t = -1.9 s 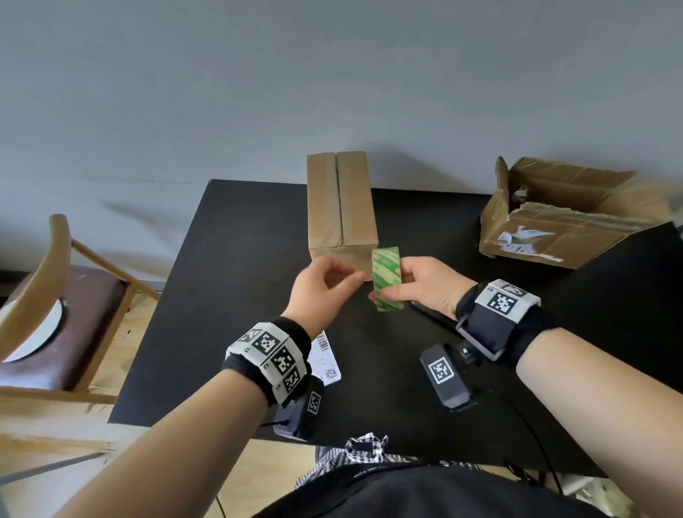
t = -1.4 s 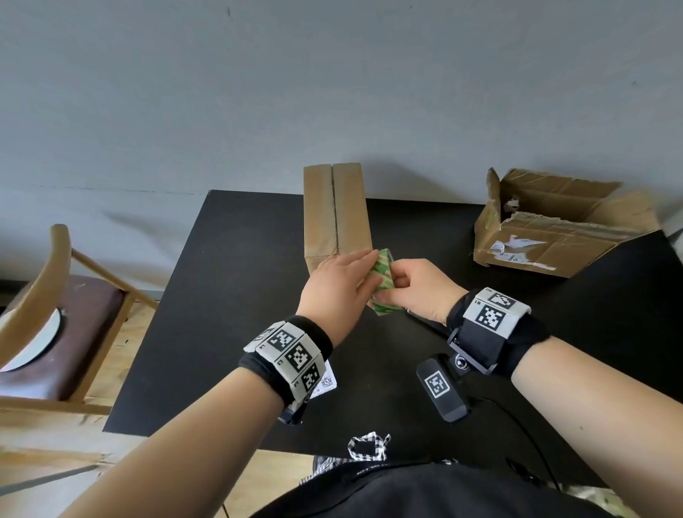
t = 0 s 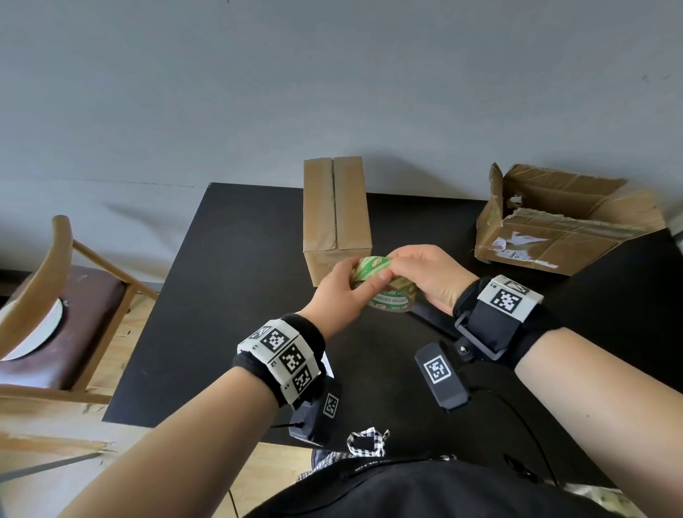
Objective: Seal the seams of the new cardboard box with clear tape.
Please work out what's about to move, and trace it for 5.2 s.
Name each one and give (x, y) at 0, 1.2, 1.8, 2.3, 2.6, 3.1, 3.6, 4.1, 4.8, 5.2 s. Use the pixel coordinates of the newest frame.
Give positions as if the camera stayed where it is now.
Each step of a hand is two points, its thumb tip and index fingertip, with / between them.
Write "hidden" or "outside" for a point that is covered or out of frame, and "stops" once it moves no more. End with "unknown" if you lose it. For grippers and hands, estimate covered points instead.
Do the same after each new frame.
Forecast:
green-printed clear tape roll: (384, 284) (365, 264) (367, 267) (373, 269) (374, 274) (371, 269) (365, 268) stops
left hand: (392, 269)/(371, 262) (354, 241)/(368, 258) (372, 250)/(368, 257) (369, 249)/(368, 259) (387, 258)/(370, 259) (360, 248)/(367, 257) (361, 243)/(368, 256) (360, 238)/(367, 252) (344, 234)/(357, 254) (359, 244)/(364, 254)
right hand: (383, 269)/(375, 276) (389, 257)/(377, 253) (382, 258)/(369, 256) (386, 262)/(380, 261) (381, 267)/(370, 265) (387, 261)/(380, 258) (380, 263)/(364, 258) (375, 254)/(374, 261) (384, 263)/(368, 259) (373, 264)/(358, 257)

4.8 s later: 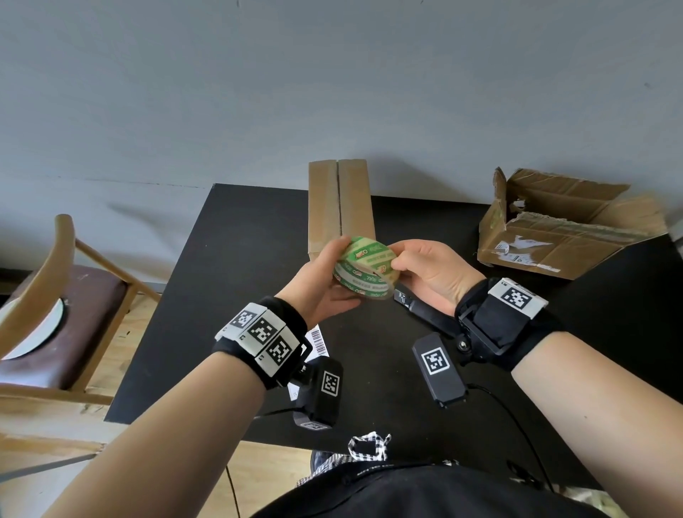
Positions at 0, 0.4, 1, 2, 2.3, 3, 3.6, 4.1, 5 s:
green-printed clear tape roll: (366, 268) (368, 271) (368, 270) (371, 268) (373, 268) (371, 272) (367, 277) (369, 278) (376, 297)
left hand: (350, 236)/(362, 256) (365, 246)/(370, 256) (362, 242)/(369, 252) (357, 239)/(373, 257) (360, 238)/(370, 252) (360, 240)/(368, 253) (357, 245)/(364, 258) (356, 247)/(347, 258) (355, 265)/(357, 269)
right hand: (389, 264)/(374, 261) (379, 265)/(364, 258) (376, 260)/(366, 259) (374, 260)/(364, 260) (375, 255)/(373, 262) (377, 252)/(369, 258) (386, 272)/(367, 276) (380, 285)/(357, 266) (374, 301)/(361, 271)

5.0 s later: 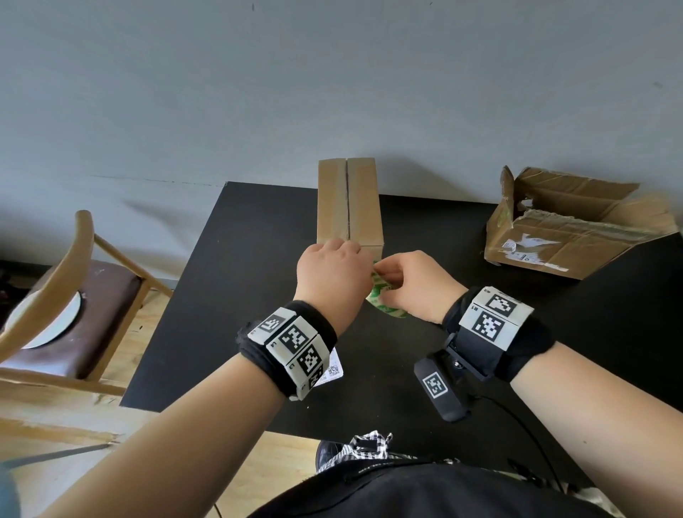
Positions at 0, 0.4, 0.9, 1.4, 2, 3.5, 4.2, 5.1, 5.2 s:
green-printed clear tape roll: (382, 290) (378, 272) (375, 276) (385, 278) (377, 270) (408, 249) (406, 251) stops
left hand: (362, 259)/(364, 263) (364, 262)/(359, 265) (359, 256)/(354, 261) (360, 267)/(353, 263) (351, 258)/(353, 266) (312, 239)/(311, 250) (314, 240)/(314, 251) (309, 243)/(324, 232) (309, 246)/(324, 234)
right hand: (380, 294)/(368, 266) (373, 282)/(368, 261) (371, 269)/(367, 262) (374, 263)/(376, 266) (366, 274)/(364, 263) (382, 229)/(406, 237) (382, 233)/(405, 241) stops

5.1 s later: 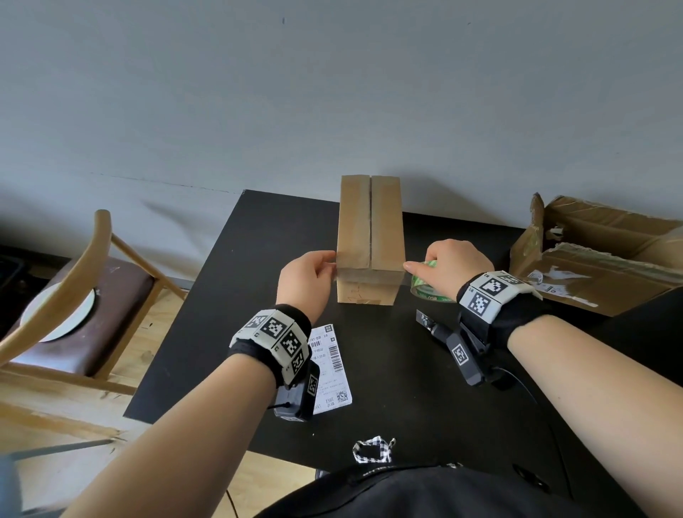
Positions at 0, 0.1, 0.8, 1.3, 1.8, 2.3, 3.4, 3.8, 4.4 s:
green-printed clear tape roll: (429, 282) (427, 282) (429, 287) (430, 287) (386, 331) (386, 331) (397, 335) (399, 332) (403, 330)
closed new cardboard box: (370, 238) (370, 238) (373, 232) (376, 230) (388, 242) (389, 250) stops
black utility knife: (438, 330) (438, 330) (438, 330) (438, 330) (437, 329) (437, 328) (415, 288) (411, 281) (414, 277)
left hand: (326, 264)/(341, 253) (325, 267)/(341, 254) (390, 292)/(409, 254) (387, 285)/(403, 260) (365, 301)/(366, 297) (363, 310)/(343, 318) (390, 319)/(376, 311) (383, 316)/(385, 312) (385, 301)/(382, 307)
right hand: (402, 259)/(426, 269) (401, 259)/(425, 271) (416, 260)/(424, 276) (416, 249)/(419, 275) (382, 294)/(377, 308) (435, 355)/(447, 322) (398, 294)/(384, 287) (387, 289)/(381, 284) (394, 280)/(386, 277)

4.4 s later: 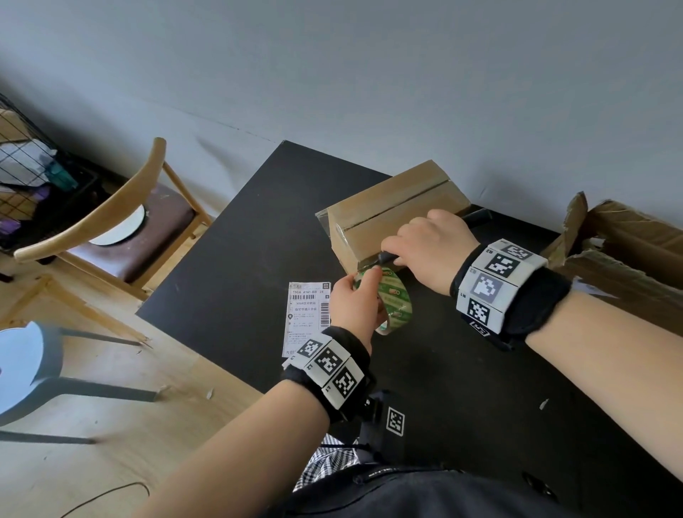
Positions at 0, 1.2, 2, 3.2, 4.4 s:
green-printed clear tape roll: (388, 300) (386, 307) (380, 324) (364, 326) (364, 326)
closed new cardboard box: (395, 216) (395, 216) (395, 216) (385, 219) (358, 213)
black utility knife: (411, 248) (415, 244) (432, 321) hidden (401, 334)
left hand: (377, 267)/(375, 274) (373, 274)/(377, 280) (388, 342)/(394, 311) (313, 216)/(317, 195) (317, 240)/(329, 229)
right hand: (389, 247)/(384, 244) (390, 248)/(389, 244) (437, 333)/(438, 312) (366, 257)/(370, 241) (379, 258)/(389, 247)

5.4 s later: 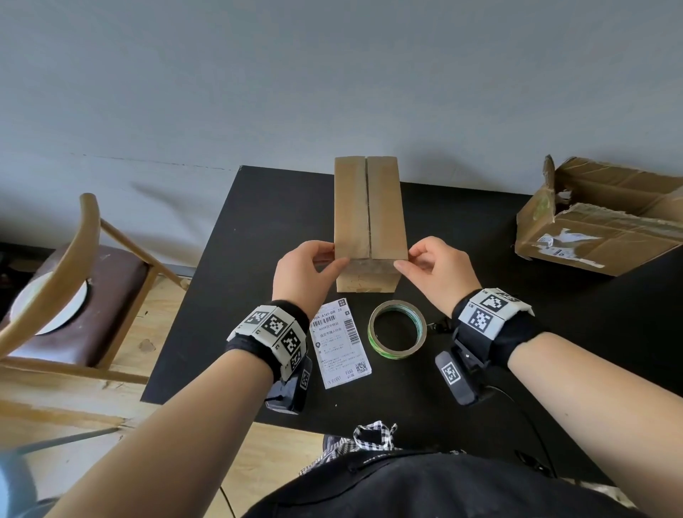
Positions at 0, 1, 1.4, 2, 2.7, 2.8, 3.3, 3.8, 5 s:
closed new cardboard box: (369, 223) (369, 221) (369, 222) (369, 222) (362, 223) (363, 223) (388, 226) (396, 236) (407, 223)
left hand: (345, 257)/(337, 246) (353, 271)/(359, 238) (346, 271)/(353, 234) (337, 264)/(353, 222) (341, 263)/(367, 224) (339, 255)/(359, 216) (360, 237)/(348, 212) (361, 244)/(343, 203) (390, 250)/(365, 229)
right hand: (396, 261)/(408, 254) (385, 271)/(370, 230) (399, 269)/(362, 228) (406, 273)/(383, 239) (367, 270)/(399, 216) (374, 266)/(400, 215) (456, 242)/(431, 201) (397, 242)/(429, 206) (416, 233)/(422, 199)

